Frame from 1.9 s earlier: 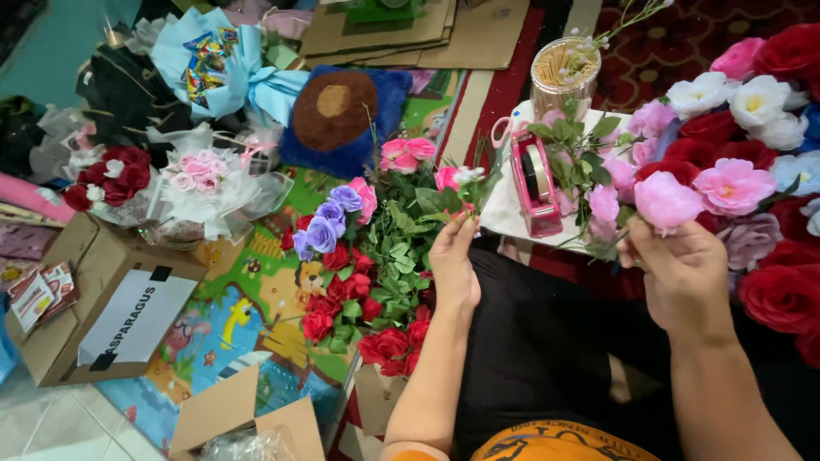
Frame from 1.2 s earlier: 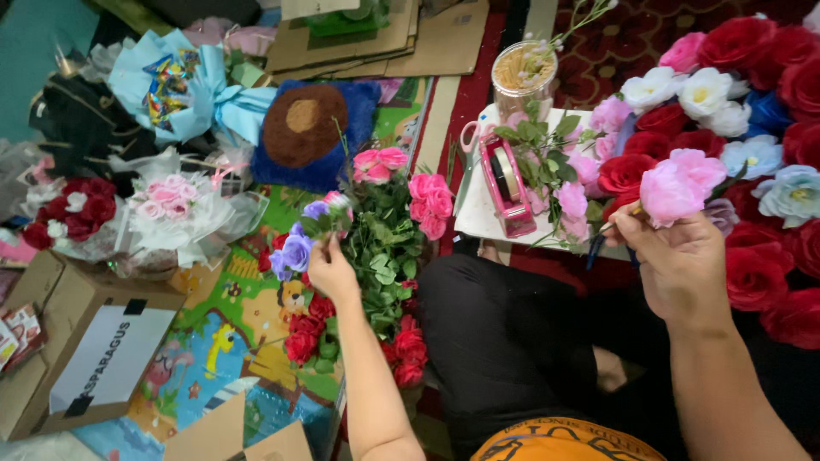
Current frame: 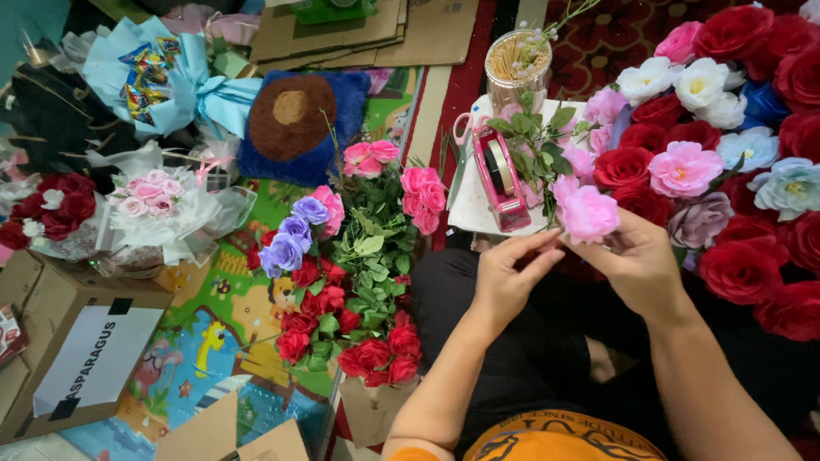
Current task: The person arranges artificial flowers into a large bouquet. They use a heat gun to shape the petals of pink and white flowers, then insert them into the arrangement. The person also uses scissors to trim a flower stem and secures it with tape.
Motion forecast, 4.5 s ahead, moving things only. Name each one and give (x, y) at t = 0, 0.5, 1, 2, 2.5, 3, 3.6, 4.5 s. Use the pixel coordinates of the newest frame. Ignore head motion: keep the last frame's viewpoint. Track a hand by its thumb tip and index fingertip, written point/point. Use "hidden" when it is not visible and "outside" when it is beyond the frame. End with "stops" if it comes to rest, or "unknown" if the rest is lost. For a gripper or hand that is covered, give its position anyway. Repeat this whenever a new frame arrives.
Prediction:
light pink artificial flower with stem: (588, 214) (547, 138) (569, 136) stops
wooden skewer: hidden hidden hidden hidden hidden (467, 40) (511, 221) (509, 235)
blue-handled cutting pliers: (601, 238) (601, 238) (601, 238) (601, 238) (631, 239) (624, 252) (605, 269) (550, 246)
left hand: (558, 256)/(557, 236) (549, 195)/(547, 184) (565, 181)/(564, 170) (498, 31)/(506, 48) (498, 43)/(503, 43) (436, 38)/(435, 44) (501, 238)/(498, 236) (518, 263)/(518, 255)
right hand: (573, 241)/(574, 214) (634, 236)/(630, 223) (610, 264)/(604, 251) (644, 275)/(651, 268) (635, 263)/(636, 256) (630, 283)/(629, 266) (593, 312)/(584, 303) (565, 282)/(562, 227)

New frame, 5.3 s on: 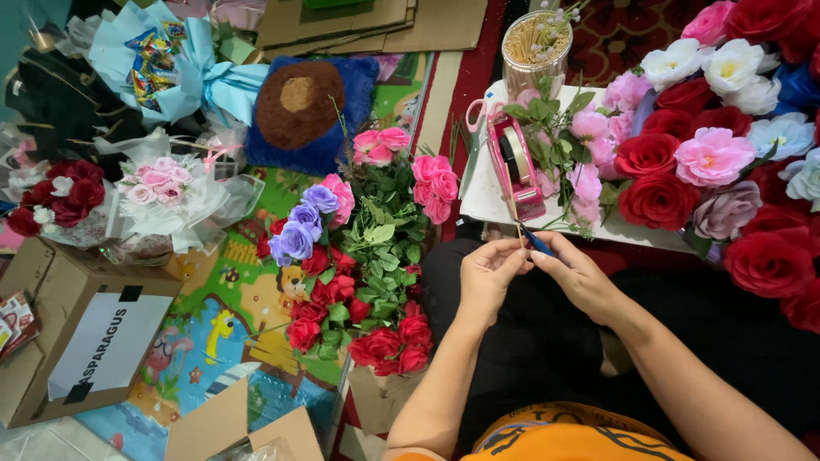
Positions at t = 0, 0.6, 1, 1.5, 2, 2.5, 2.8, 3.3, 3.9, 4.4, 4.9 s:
wooden skewer: (516, 220) (515, 220) (516, 244) (515, 246) (510, 247) (502, 247) (497, 241) (501, 233) (521, 234) (542, 236) (551, 249)
blue-handled cutting pliers: (537, 242) (538, 245) (532, 249) (531, 250) (527, 252) (518, 250) (528, 250) (635, 242) (608, 230) (644, 233) (644, 233)
left hand: (526, 251)/(523, 241) (529, 254)/(526, 244) (518, 241)/(508, 199) (520, 241)/(507, 203) (512, 241)/(501, 206) (502, 241)/(495, 206) (497, 234)/(489, 201) (493, 212)/(498, 186) (497, 203)/(493, 175) (535, 226)/(521, 200) (546, 259)/(548, 254)
right hand: (530, 251)/(519, 240) (532, 255)/(524, 251) (529, 256)/(521, 256) (528, 258)/(520, 255) (522, 260)/(519, 255) (510, 254)/(516, 257) (528, 259)/(532, 249) (620, 256)/(643, 248) (623, 239)/(630, 245) (559, 257)/(564, 240) (568, 242)/(569, 231)

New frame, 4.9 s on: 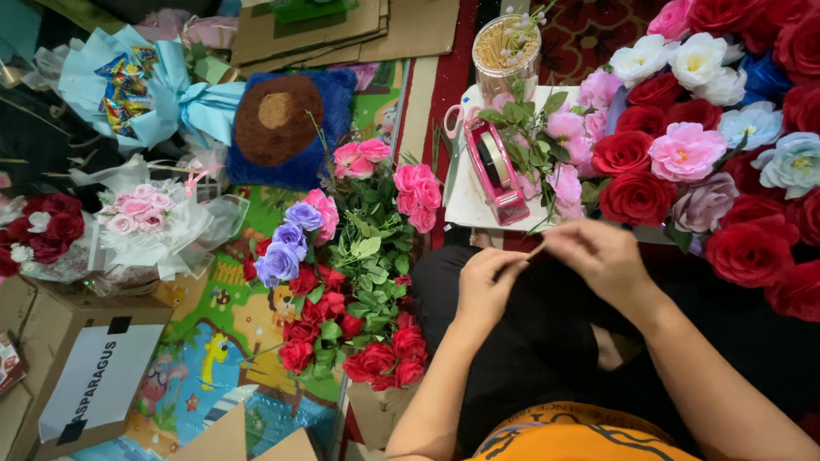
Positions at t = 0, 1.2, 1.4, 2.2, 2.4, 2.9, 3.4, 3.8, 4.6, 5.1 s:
light pink artificial flower with stem: (565, 125) (554, 153) (603, 165) (556, 173) (552, 173) (534, 168) (475, 182) (489, 170) stops
wooden skewer: (533, 252) (499, 219) (501, 226) (529, 242) (530, 256) (533, 251) (498, 238) stops
left hand: (528, 263)/(531, 258) (498, 221)/(490, 209) (503, 225)/(484, 215) (536, 247)/(530, 237) (538, 248)/(534, 236) (537, 241)/(535, 233) (501, 231)/(499, 224) (507, 213)/(505, 209) stops
right hand: (548, 245)/(548, 233) (563, 192)/(563, 166) (559, 203)/(555, 198) (534, 227)/(530, 212) (533, 228)/(529, 215) (535, 225)/(531, 205) (533, 197)/(533, 185) (510, 184)/(515, 184) (518, 203)/(521, 209) (520, 205)/(522, 205)

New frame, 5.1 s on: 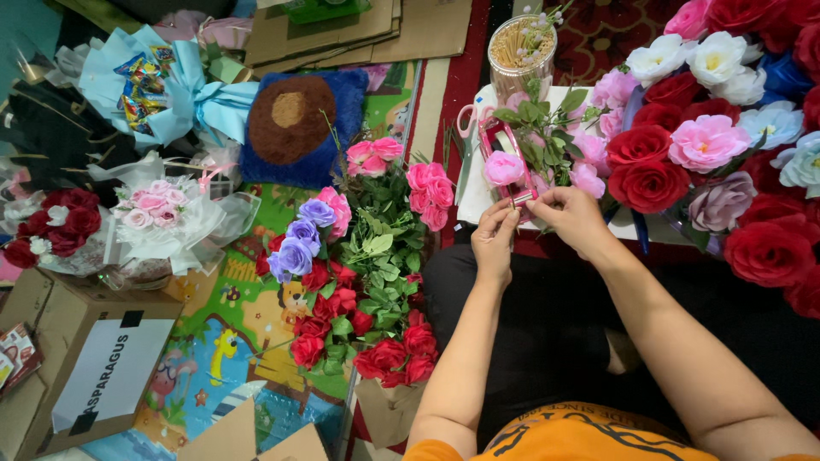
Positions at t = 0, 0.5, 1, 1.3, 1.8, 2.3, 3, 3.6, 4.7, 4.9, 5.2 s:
light pink artificial flower with stem: (505, 168) (509, 163) (503, 165) (535, 162) (545, 158) (561, 166) (571, 176) (526, 212) (489, 203) (490, 203) (516, 212)
wooden skewer: (512, 238) (516, 236) (513, 238) (537, 243) (542, 244) (549, 238) (565, 244) (568, 247) (550, 240) (560, 247) (572, 256)
left hand: (517, 213)/(517, 209) (518, 213)/(517, 209) (517, 225)/(513, 219) (541, 230)/(538, 223) (550, 227)/(545, 218) (553, 231)/(553, 226) (567, 243)/(572, 241) (564, 238)/(557, 237) (536, 227)/(535, 224) (538, 229)/(536, 226) (559, 240)/(554, 238)
right hand: (531, 203)/(533, 203) (534, 216)/(538, 214) (571, 250)/(571, 250) (573, 239)/(574, 240) (552, 221)/(560, 218) (556, 226)/(552, 211) (565, 244)/(563, 231) (565, 253)/(564, 235) (565, 241)/(565, 225) (569, 236)/(568, 232) (570, 239)/(568, 238)

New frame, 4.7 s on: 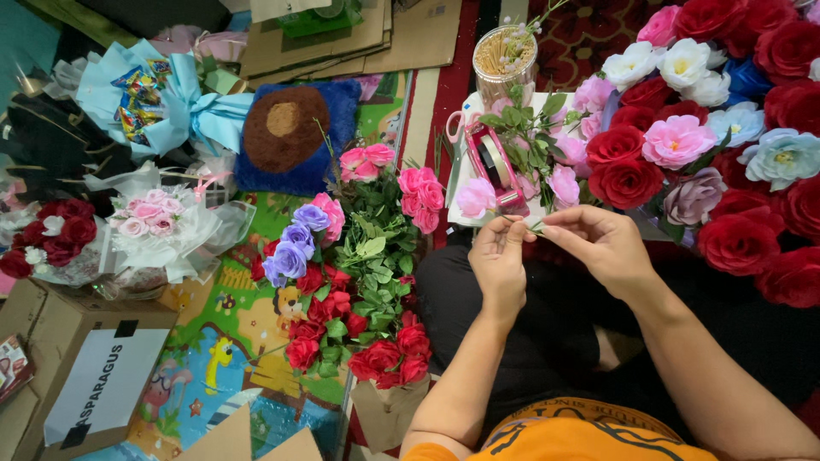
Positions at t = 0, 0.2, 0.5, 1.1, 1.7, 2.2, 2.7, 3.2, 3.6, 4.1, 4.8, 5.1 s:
light pink artificial flower with stem: (475, 199) (476, 199) (501, 207) (494, 204) (509, 188) (509, 185) (565, 183) (550, 199) (524, 217) (544, 194) (551, 190) (550, 182)
wooden skewer: (533, 232) (543, 238) (555, 247) (545, 235) (555, 232) (556, 230) (557, 246) (550, 246) (547, 260) (545, 253) (543, 232) (541, 227)
left hand: (520, 220)/(519, 217) (522, 222)/(520, 220) (541, 231)/(536, 229) (536, 226)/(529, 226) (553, 237)/(539, 209) (557, 234)/(548, 228) (551, 242)/(549, 233) (548, 242)/(545, 238) (546, 248)/(535, 247) (541, 245)/(542, 240) (542, 234)/(541, 235) (542, 234)/(541, 230)
right hand: (547, 232)/(548, 218) (551, 228)/(550, 224) (552, 231)/(551, 231) (553, 249)/(549, 232) (559, 241)/(554, 236) (557, 238)/(561, 232) (553, 229)/(553, 223) (542, 229)/(551, 229) (544, 242)/(541, 239) (547, 235)/(547, 235) (547, 227)/(550, 225) (544, 223)/(546, 221)

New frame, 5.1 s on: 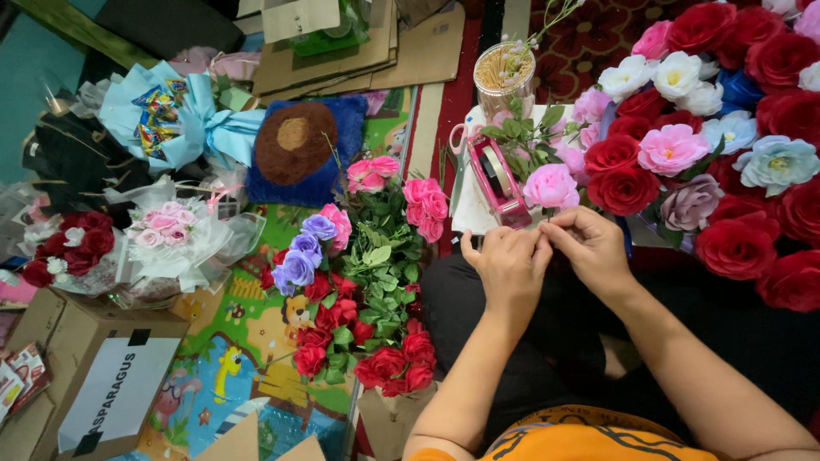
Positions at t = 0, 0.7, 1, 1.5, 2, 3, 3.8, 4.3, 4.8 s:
light pink artificial flower with stem: (550, 187) (586, 186) (577, 196) (583, 190) (571, 161) (561, 174) (504, 153) (500, 178) (498, 181)
wooden skewer: (542, 230) (550, 230) (551, 261) (551, 233) (554, 226) (552, 239) (540, 222) (541, 227) (536, 232)
left hand: (542, 237)/(542, 233) (551, 231)/(545, 233) (554, 256)/(554, 249) (558, 246)/(562, 247) (555, 226)/(557, 222) (555, 226)/(555, 225) (540, 202)/(540, 203) (538, 210)/(533, 204) (538, 225)/(536, 218)
right hand: (546, 227)/(547, 225) (552, 221)/(557, 228) (557, 248)/(560, 242) (558, 235)/(567, 237) (559, 216)/(561, 213) (553, 212)/(552, 206) (547, 231)/(542, 225) (550, 237)/(545, 231) (541, 244)/(535, 240)

